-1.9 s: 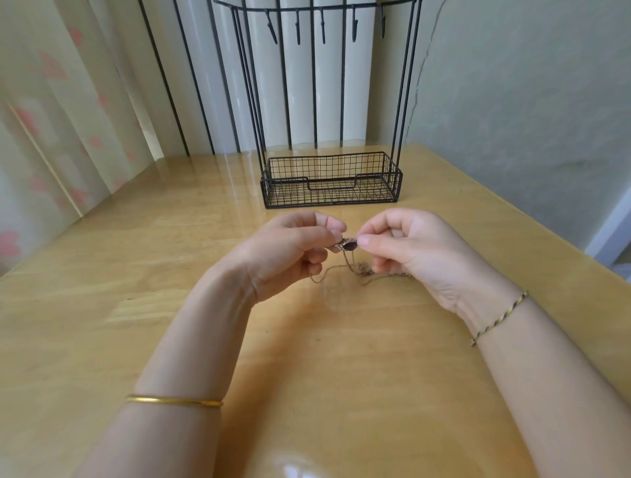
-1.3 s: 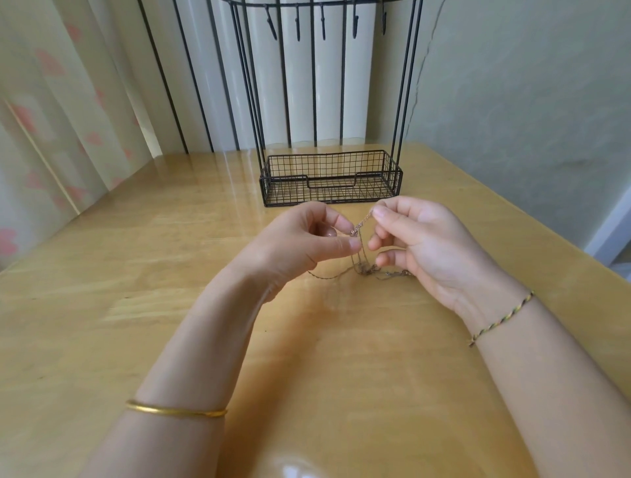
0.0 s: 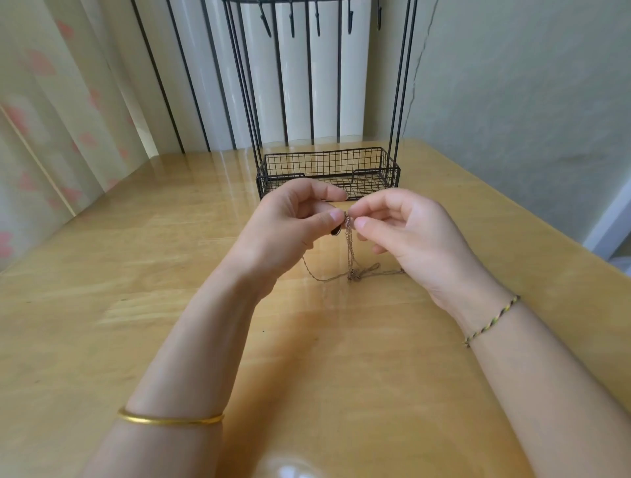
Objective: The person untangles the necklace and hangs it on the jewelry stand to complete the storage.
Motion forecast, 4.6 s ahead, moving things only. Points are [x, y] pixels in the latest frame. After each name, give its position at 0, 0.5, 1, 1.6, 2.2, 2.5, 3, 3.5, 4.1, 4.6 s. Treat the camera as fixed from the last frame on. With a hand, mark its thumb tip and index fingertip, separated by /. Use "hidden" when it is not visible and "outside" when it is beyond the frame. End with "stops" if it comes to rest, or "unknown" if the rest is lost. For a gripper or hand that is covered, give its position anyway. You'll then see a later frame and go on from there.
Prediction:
tangled thin chain necklaces with pendants: [350, 244] [356, 237] [360, 242] [359, 243] [357, 240] [362, 238] [360, 239] [359, 244] [358, 240] [354, 246]
left hand: [340, 213]/[346, 197] [331, 208]/[337, 199] [353, 221]/[357, 215] [353, 213]/[350, 219] [344, 207]/[343, 217] [343, 222]/[341, 228] [338, 205]/[342, 209] [334, 203]/[338, 205] [350, 210]/[358, 205] [342, 207]/[347, 210]
right hand: [353, 220]/[348, 213] [355, 215]/[359, 214] [361, 211]/[359, 213] [362, 211]/[362, 214] [366, 217]/[366, 221] [370, 213]/[370, 217] [368, 228]/[369, 214] [345, 226]/[354, 215] [356, 212]/[351, 214] [354, 219]/[345, 213]

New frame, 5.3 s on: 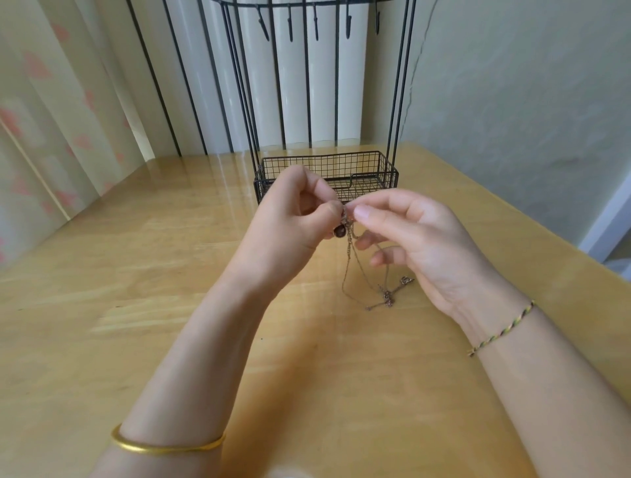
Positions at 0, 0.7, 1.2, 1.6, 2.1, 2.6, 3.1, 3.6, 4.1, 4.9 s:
tangled thin chain necklaces with pendants: [350, 246] [351, 259] [350, 258] [344, 256] [343, 259] [349, 247] [340, 258] [367, 299] [341, 262] [347, 292]
left hand: [337, 204]/[332, 200] [328, 215]/[341, 212] [315, 216]/[332, 221] [334, 210]/[338, 210] [339, 207]/[343, 207] [324, 214]/[321, 217] [306, 194]/[311, 201] [313, 225]/[320, 219] [208, 219]/[224, 180] [330, 287]/[337, 285]
right hand: [352, 212]/[347, 210] [358, 220]/[340, 220] [366, 220]/[348, 212] [367, 216]/[355, 209] [365, 214]/[363, 207] [363, 216]/[358, 215] [352, 233]/[355, 239] [437, 175]/[440, 181] [433, 211]/[427, 218] [359, 281]/[364, 288]

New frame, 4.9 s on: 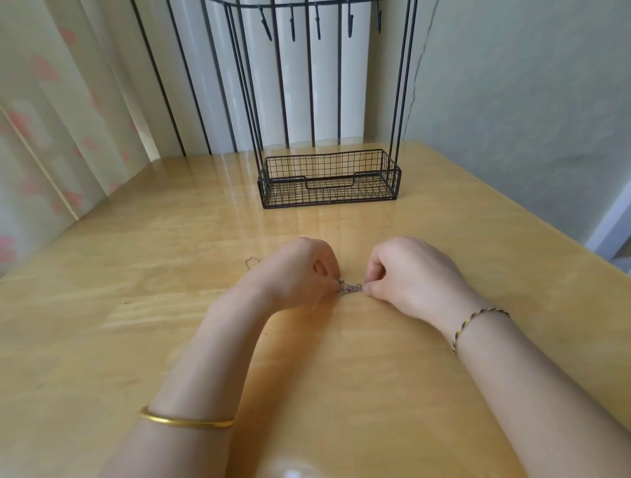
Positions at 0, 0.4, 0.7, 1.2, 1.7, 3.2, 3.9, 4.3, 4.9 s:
tangled thin chain necklaces with pendants: [350, 289] [354, 284] [353, 242] [340, 232] [342, 222] [381, 286] [372, 219] [370, 231] [373, 226]
left hand: [333, 284]/[340, 281] [346, 283]/[352, 279] [343, 250]/[342, 253] [319, 214]/[324, 218] [297, 190]/[303, 202] [303, 223]/[314, 214] [244, 213]/[260, 209] [280, 238]/[290, 218] [356, 243]/[358, 248]
right hand: [361, 277]/[366, 285] [359, 271]/[366, 281] [368, 237]/[368, 239] [361, 231]/[362, 231] [363, 211]/[360, 226] [412, 207]/[414, 211] [427, 211]/[424, 209] [414, 209]/[412, 207] [416, 198]/[413, 196]

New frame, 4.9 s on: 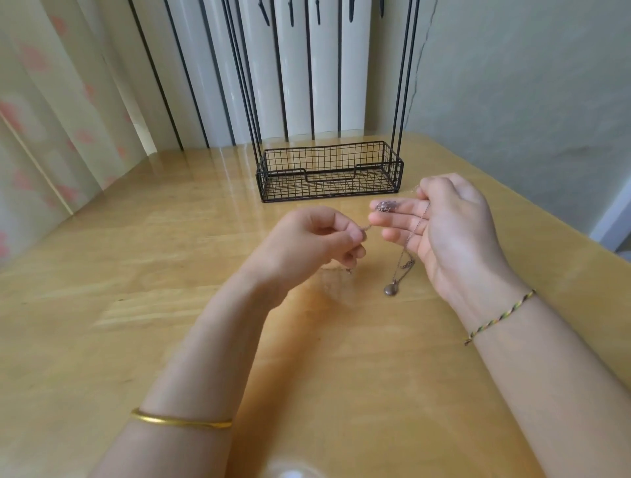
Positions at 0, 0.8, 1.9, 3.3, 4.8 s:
tangled thin chain necklaces with pendants: [377, 219] [339, 220] [341, 226] [338, 212] [335, 241]
left hand: [358, 237]/[361, 242] [329, 188]/[340, 187] [253, 225]/[265, 226] [238, 196]/[236, 190] [334, 200]/[338, 211]
right hand: [421, 189]/[419, 188] [329, 243]/[333, 225] [400, 196]/[401, 203] [404, 196]/[413, 212] [334, 224]/[343, 223]

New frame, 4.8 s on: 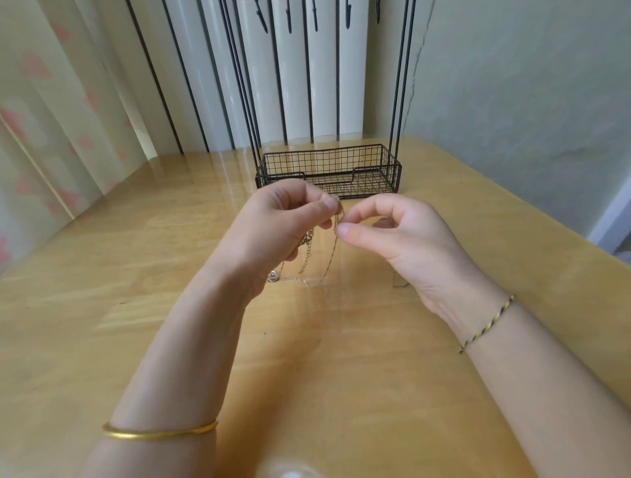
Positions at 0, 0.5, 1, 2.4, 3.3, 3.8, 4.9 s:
tangled thin chain necklaces with pendants: [333, 244] [342, 237] [349, 238] [352, 240] [339, 254] [341, 250] [372, 270]
left hand: [332, 204]/[335, 214] [333, 206]/[334, 218] [332, 208]/[334, 218] [336, 234]/[340, 224] [310, 215]/[319, 202] [258, 219]/[282, 204] [354, 270]/[358, 257]
right hand: [331, 227]/[340, 226] [350, 213]/[355, 219] [370, 214]/[368, 219] [373, 203]/[380, 204] [357, 230]/[361, 237] [371, 225]/[375, 225] [360, 216]/[363, 219]

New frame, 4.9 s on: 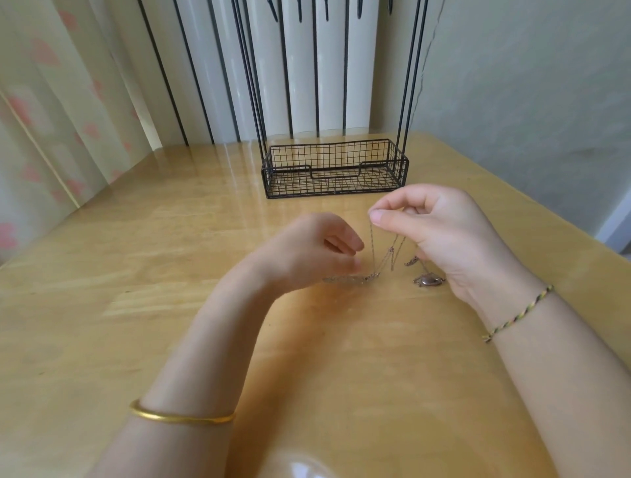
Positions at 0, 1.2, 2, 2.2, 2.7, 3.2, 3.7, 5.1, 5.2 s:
tangled thin chain necklaces with pendants: [379, 264] [358, 252] [327, 245] [328, 233] [363, 247] [363, 238] [344, 169] [338, 249] [338, 249]
left hand: [360, 264]/[364, 251] [346, 188]/[354, 200] [295, 184]/[308, 183] [281, 182]/[290, 177] [356, 204]/[358, 206] [375, 206]/[373, 207] [268, 134]/[271, 145] [319, 185]/[322, 194] [320, 185]/[323, 195]
right hand: [368, 209]/[371, 212] [380, 204]/[379, 208] [356, 222]/[367, 234] [349, 242]/[360, 252] [391, 180]/[392, 197] [383, 176]/[375, 183] [415, 185]/[402, 200] [416, 256]/[408, 260] [423, 255]/[409, 261]

